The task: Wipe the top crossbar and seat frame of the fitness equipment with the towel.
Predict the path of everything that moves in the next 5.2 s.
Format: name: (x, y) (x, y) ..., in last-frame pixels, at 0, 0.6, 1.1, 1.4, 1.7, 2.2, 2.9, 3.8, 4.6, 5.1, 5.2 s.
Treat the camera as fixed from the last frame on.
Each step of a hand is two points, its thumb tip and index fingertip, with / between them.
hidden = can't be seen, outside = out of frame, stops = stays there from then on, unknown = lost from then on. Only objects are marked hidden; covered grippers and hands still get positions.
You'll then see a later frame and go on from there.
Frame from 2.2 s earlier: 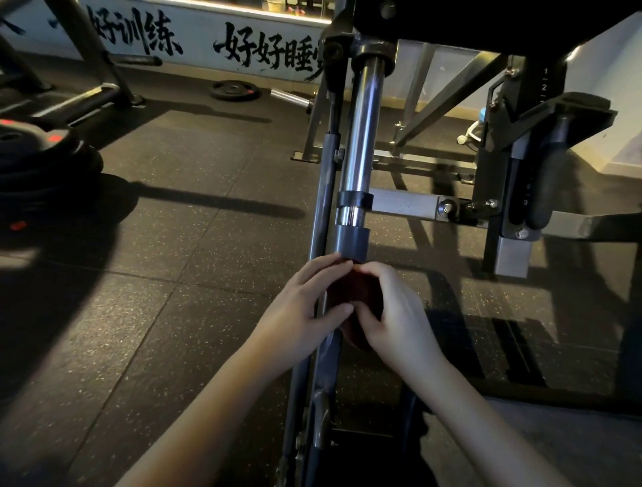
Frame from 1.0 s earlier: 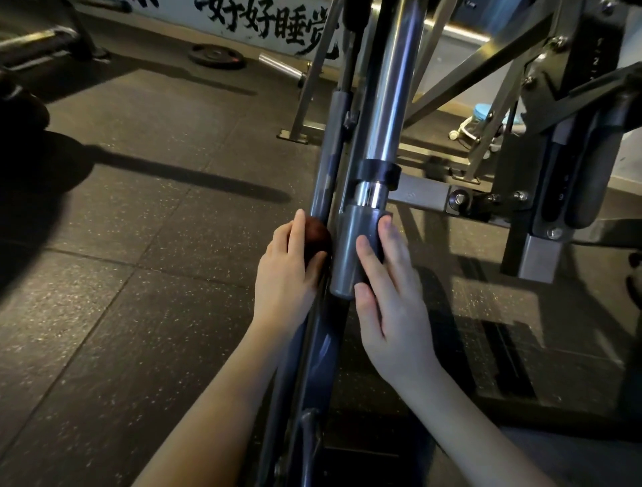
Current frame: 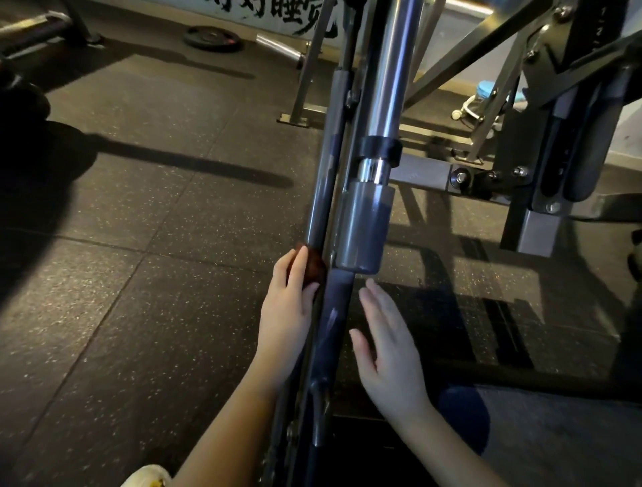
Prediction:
dark red towel: (312, 267) (303, 313) (302, 314) (299, 319) (297, 347) (332, 329) (333, 313) (335, 332) (333, 337) (338, 342) (333, 362)
left hand: (314, 283)/(303, 245) (307, 333)/(291, 291) (309, 334)/(292, 291) (306, 334)/(286, 291) (301, 362)/(286, 320) (340, 352)/(332, 310) (331, 320)/(322, 291) (331, 349)/(333, 318) (327, 350)/(332, 325) (329, 361)/(335, 330) (322, 387)/(331, 354)
right hand: (351, 329)/(364, 281) (340, 361)/(339, 304) (340, 359)/(339, 302) (339, 360)/(338, 302) (346, 361)/(338, 308) (419, 379)/(421, 353) (418, 370)/(419, 356) (409, 358)/(411, 344) stops

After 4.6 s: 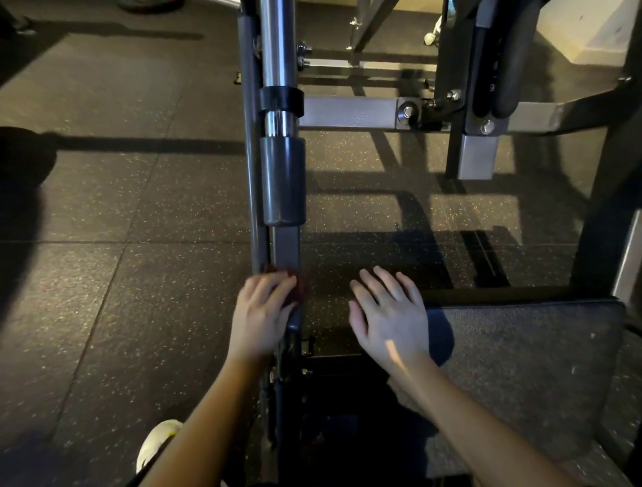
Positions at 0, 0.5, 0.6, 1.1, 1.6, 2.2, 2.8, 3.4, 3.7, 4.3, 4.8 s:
dark red towel: (291, 289) (297, 292) (298, 311) (294, 319) (288, 345) (293, 340) (292, 348) (287, 341) (287, 329) (298, 284) (291, 288)
left hand: (288, 302)/(288, 279) (292, 310)/(292, 283) (291, 334)/(293, 304) (297, 322)/(297, 298) (290, 349)/(297, 328) (298, 325)/(295, 318) (292, 342)/(297, 326) (288, 341)/(295, 323) (291, 329)/(294, 315) (292, 297)/(294, 272) (280, 307)/(284, 281)

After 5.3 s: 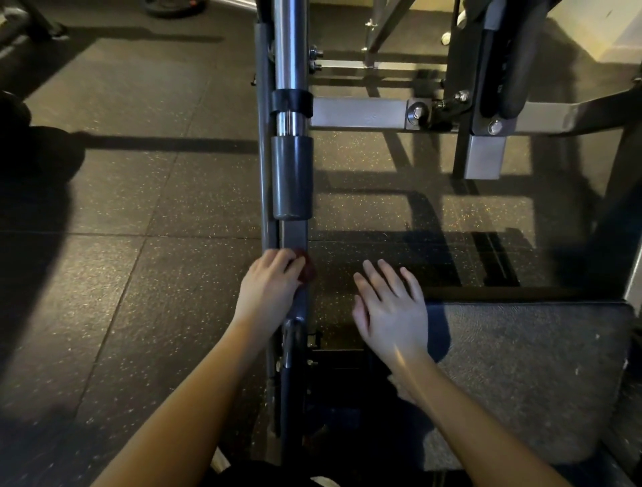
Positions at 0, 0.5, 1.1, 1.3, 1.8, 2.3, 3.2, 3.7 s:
dark red towel: (304, 269) (301, 267) (258, 312) (183, 345) (26, 440) outside hidden hidden
left hand: (292, 286)/(295, 262) (289, 287)/(293, 262) (255, 298)/(253, 273) (175, 328)/(167, 292) (17, 442)/(8, 418) outside unknown
right hand: (360, 292)/(364, 274) (360, 293)/(363, 276) (315, 317)/(309, 295) (236, 312)/(230, 290) (94, 412)/(101, 382) outside unknown

